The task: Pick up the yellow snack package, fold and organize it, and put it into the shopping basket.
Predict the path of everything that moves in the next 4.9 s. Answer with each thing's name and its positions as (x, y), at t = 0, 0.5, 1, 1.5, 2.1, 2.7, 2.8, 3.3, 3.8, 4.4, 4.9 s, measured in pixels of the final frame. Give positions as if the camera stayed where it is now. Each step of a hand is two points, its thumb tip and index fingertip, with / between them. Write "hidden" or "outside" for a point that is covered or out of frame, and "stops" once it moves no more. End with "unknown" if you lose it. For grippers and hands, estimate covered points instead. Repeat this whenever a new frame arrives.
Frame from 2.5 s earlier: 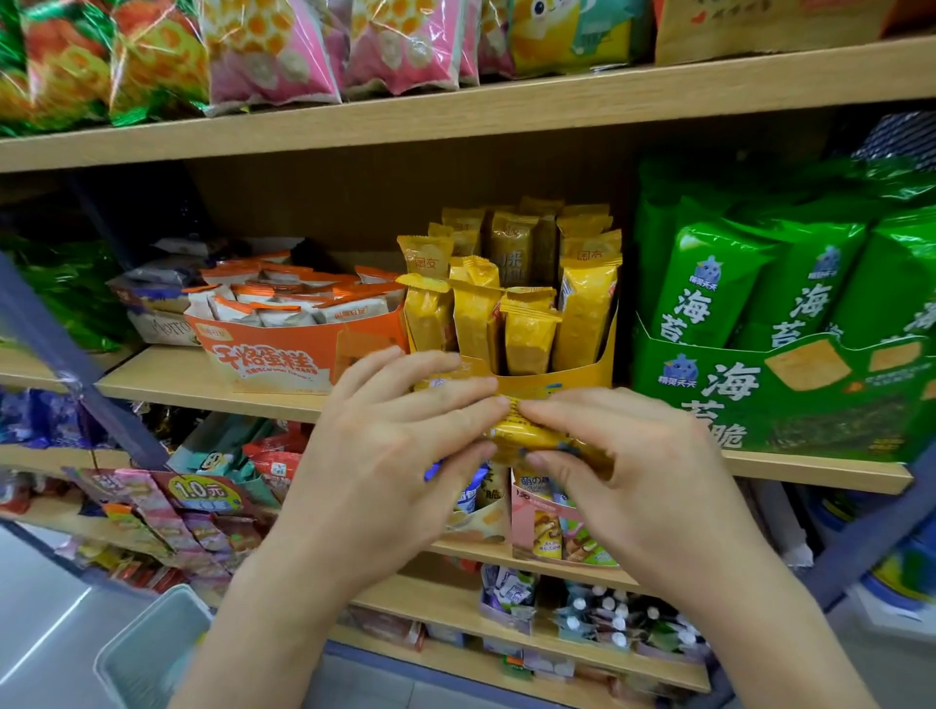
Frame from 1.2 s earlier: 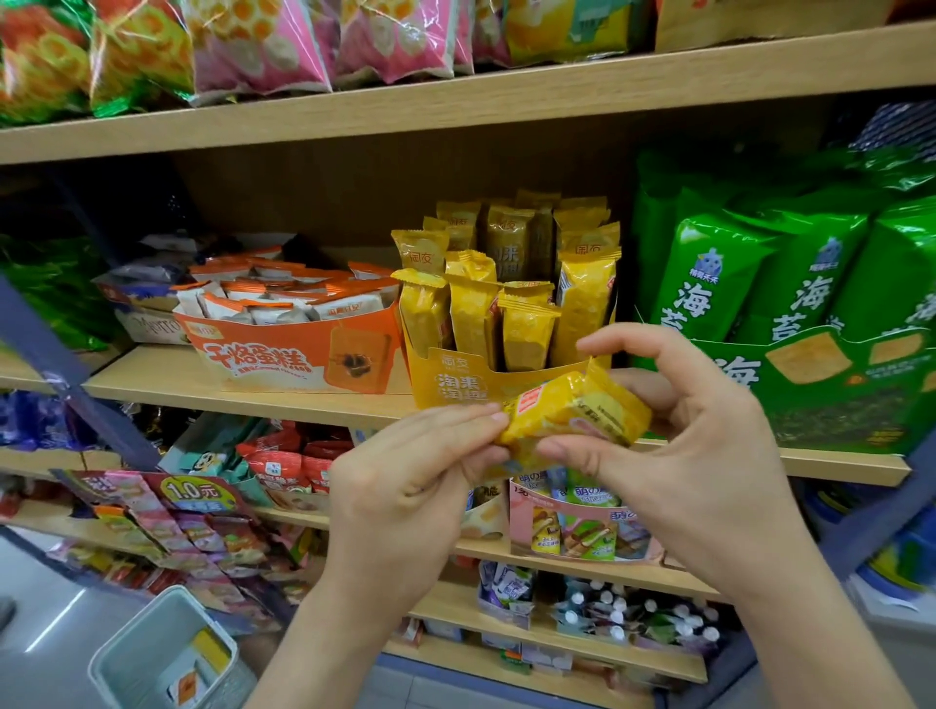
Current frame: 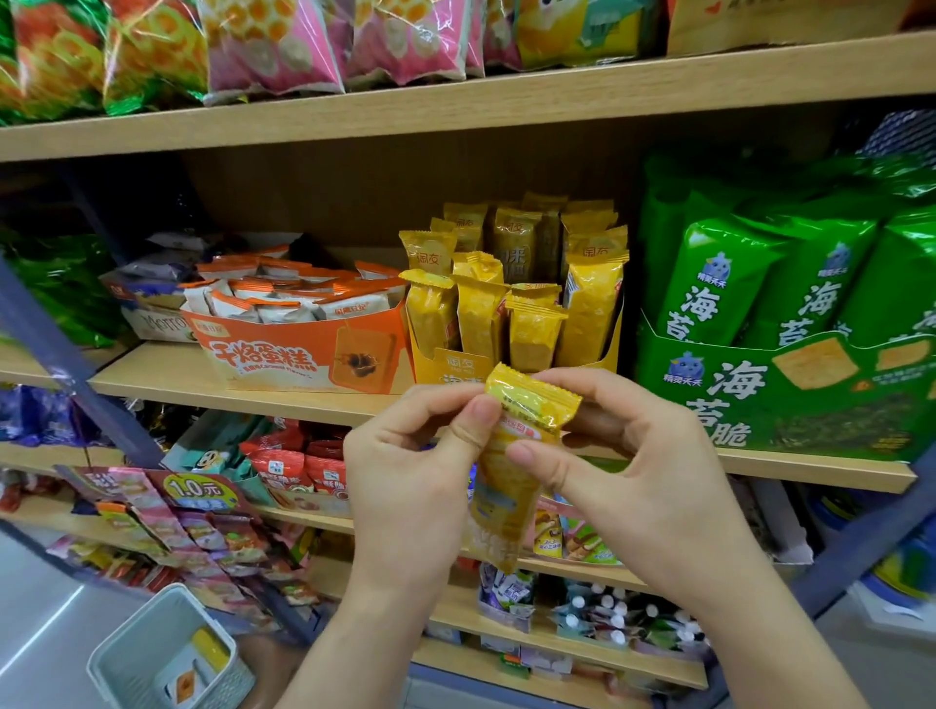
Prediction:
yellow snack package: (512, 460) (526, 466) (561, 493) (541, 516) (563, 420) (511, 502) (513, 482) (509, 450) (531, 456) (485, 438) (464, 303)
left hand: (495, 400)/(504, 377) (483, 393)/(493, 377) (530, 400)/(529, 339) (492, 369)/(521, 341) (570, 465)/(532, 403) (536, 501)/(530, 468) (536, 487)/(520, 435) (451, 407)/(459, 373) (443, 402)/(460, 353) (479, 378)/(482, 334) (413, 283)/(416, 230)
right hand: (510, 453)/(516, 384) (517, 492)/(504, 379) (514, 445)/(516, 396) (512, 454)/(517, 416) (581, 389)/(589, 355) (500, 522)/(498, 450) (505, 515)/(499, 444) (536, 472)/(514, 429) (553, 455)/(509, 444) (488, 423)/(480, 363) unknown

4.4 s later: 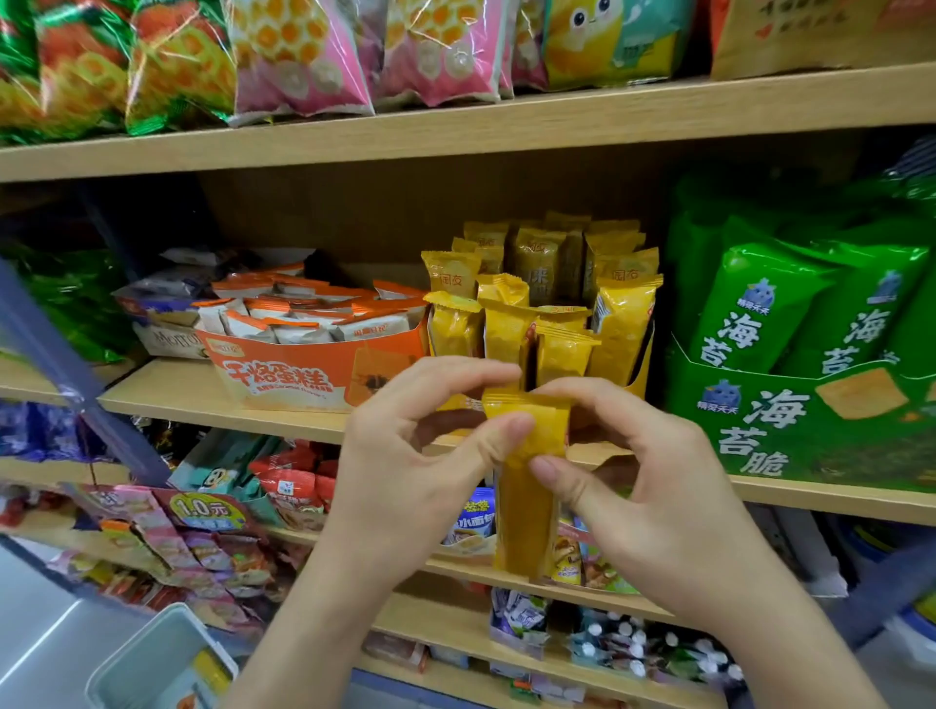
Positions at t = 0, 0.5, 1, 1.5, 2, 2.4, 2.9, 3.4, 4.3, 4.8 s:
yellow snack package: (528, 479) (496, 330) (467, 195) (461, 230) (456, 252) (444, 254) (448, 268) (454, 272) (441, 285) (441, 285)
yellow snack package: (452, 275) (452, 275) (452, 275) (452, 275) (452, 275) (452, 270) (452, 264) (451, 257) (322, 201) (300, 323)
left hand: (521, 415)/(522, 367) (442, 308)/(446, 254) (453, 347)/(457, 298) (444, 325)/(437, 266) (472, 344)/(447, 243) (476, 342)/(472, 200) (476, 344)/(481, 227) (455, 274)/(460, 244) (314, 218)/(299, 179) (286, 267)/(255, 233)

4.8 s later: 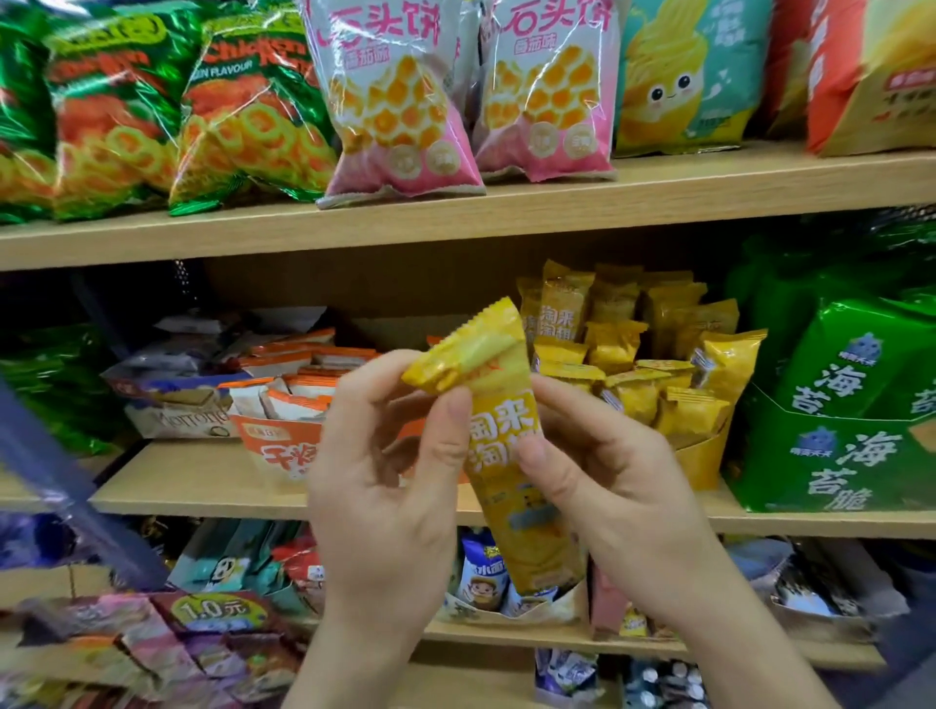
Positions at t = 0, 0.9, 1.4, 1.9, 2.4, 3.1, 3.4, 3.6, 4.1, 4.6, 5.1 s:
yellow snack package: (506, 443) (541, 549) (532, 580) (512, 531) (548, 576) (537, 536) (554, 532) (549, 537) (478, 519) (517, 534) (520, 575)
left hand: (470, 377)/(464, 351) (491, 440)/(514, 418) (495, 462)/(506, 463) (485, 465)/(491, 471) (494, 486)/(482, 445) (481, 487)/(491, 483) (519, 513)/(532, 498) (463, 488)/(489, 482) (509, 521)/(529, 473) (553, 553)/(540, 443) (511, 489)/(541, 504)
right hand: (515, 438)/(492, 373) (551, 487)/(522, 440) (501, 557)/(490, 460) (491, 551)/(486, 465) (519, 554)/(498, 466) (522, 549)/(515, 463) (507, 556)/(507, 472) (531, 573)/(522, 445) (548, 559)/(538, 465) (558, 558)/(548, 444) (523, 575)/(513, 501)

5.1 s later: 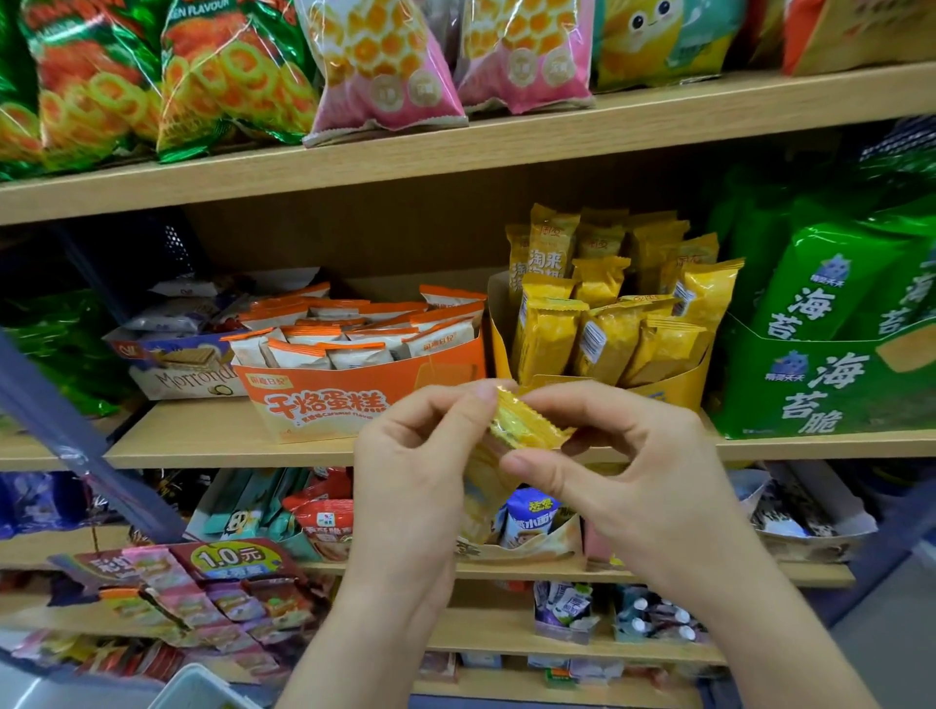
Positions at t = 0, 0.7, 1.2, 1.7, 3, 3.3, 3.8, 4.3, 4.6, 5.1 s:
yellow snack package: (505, 453) (527, 444) (564, 477) (578, 466) (584, 451) (592, 444) (662, 470) (676, 451) (685, 477) (849, 279)
left hand: (498, 393)/(525, 407) (559, 414)/(537, 423) (552, 402)/(563, 363) (611, 438)/(550, 322) (528, 430)/(537, 414) (533, 400)/(532, 373) (656, 420)/(666, 377) (639, 386)/(644, 354) (664, 407)/(666, 377) (607, 245)/(626, 221)
right hand: (509, 462)/(500, 404) (501, 485)/(513, 411) (522, 458)/(538, 364) (606, 380)/(609, 314) (606, 485)/(601, 426) (603, 482)/(604, 419) (587, 486)/(590, 417) (642, 450)/(637, 387) (674, 448)/(660, 379) outside

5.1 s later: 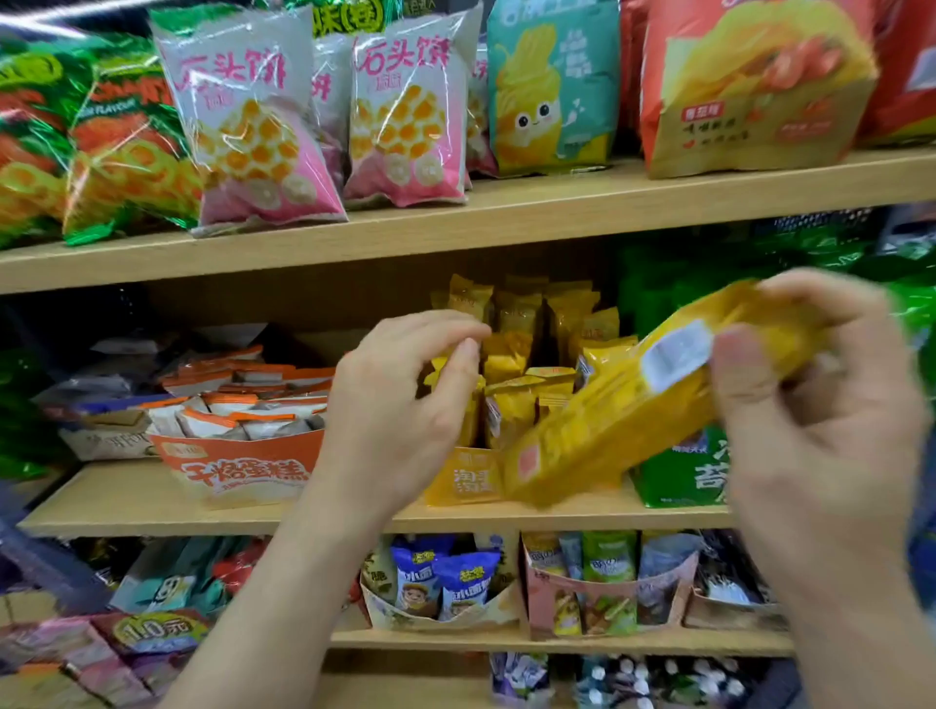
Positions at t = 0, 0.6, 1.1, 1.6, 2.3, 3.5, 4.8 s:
yellow snack package: (651, 395) (571, 293) (528, 327) (509, 351) (505, 341) (498, 341) (497, 381)
left hand: (468, 339)/(492, 313) (449, 367)/(468, 345) (483, 361)/(486, 358) (510, 356)/(502, 328) (515, 418)/(481, 345) (444, 366)/(455, 364) (499, 402)/(478, 348)
right hand: (717, 332)/(745, 303) (603, 256)/(618, 221) (521, 298)/(512, 277) (504, 333)/(504, 300) (474, 346)/(487, 300) (497, 295)/(489, 279) (497, 358)/(493, 307)

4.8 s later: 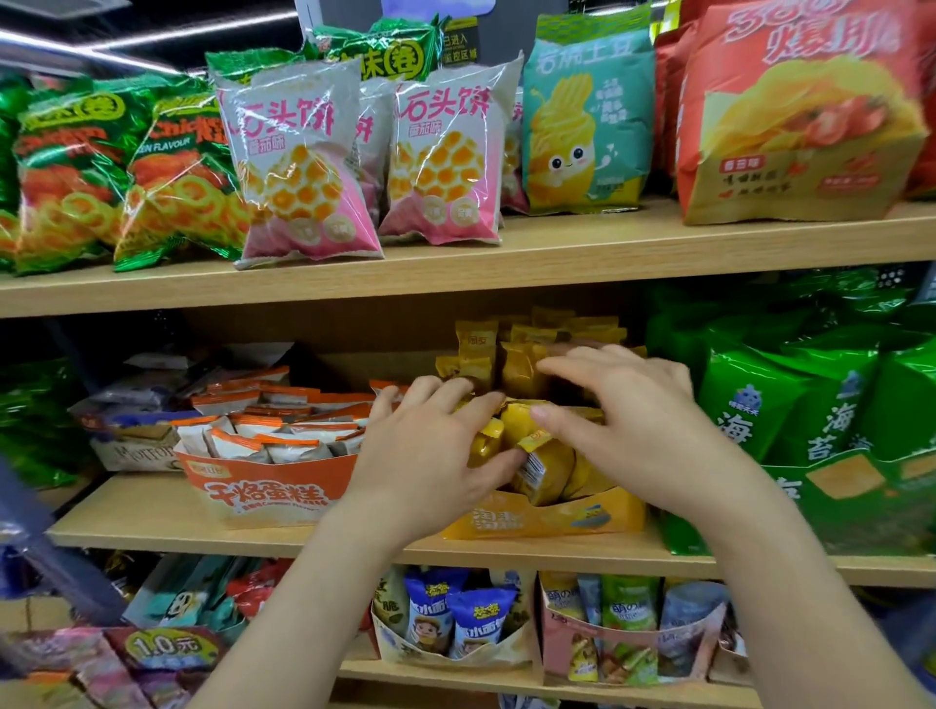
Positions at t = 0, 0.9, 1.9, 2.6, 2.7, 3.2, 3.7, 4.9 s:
yellow snack package: (524, 420) (514, 437) hidden hidden hidden hidden hidden hidden
torn yellow snack package: (462, 371) (462, 371) (368, 432) (357, 494) (367, 536) outside outside outside
left hand: (525, 442)/(503, 382) (421, 339)/(442, 334) (291, 356)/(309, 337) (410, 519)/(388, 447) (375, 531)/(358, 464) outside outside outside
right hand: (525, 397)/(521, 344) (496, 464)/(497, 387) (409, 464)/(428, 379) (353, 547)/(413, 391) (326, 589)/(400, 403) (314, 649)/(306, 578) outside/(5, 615) outside

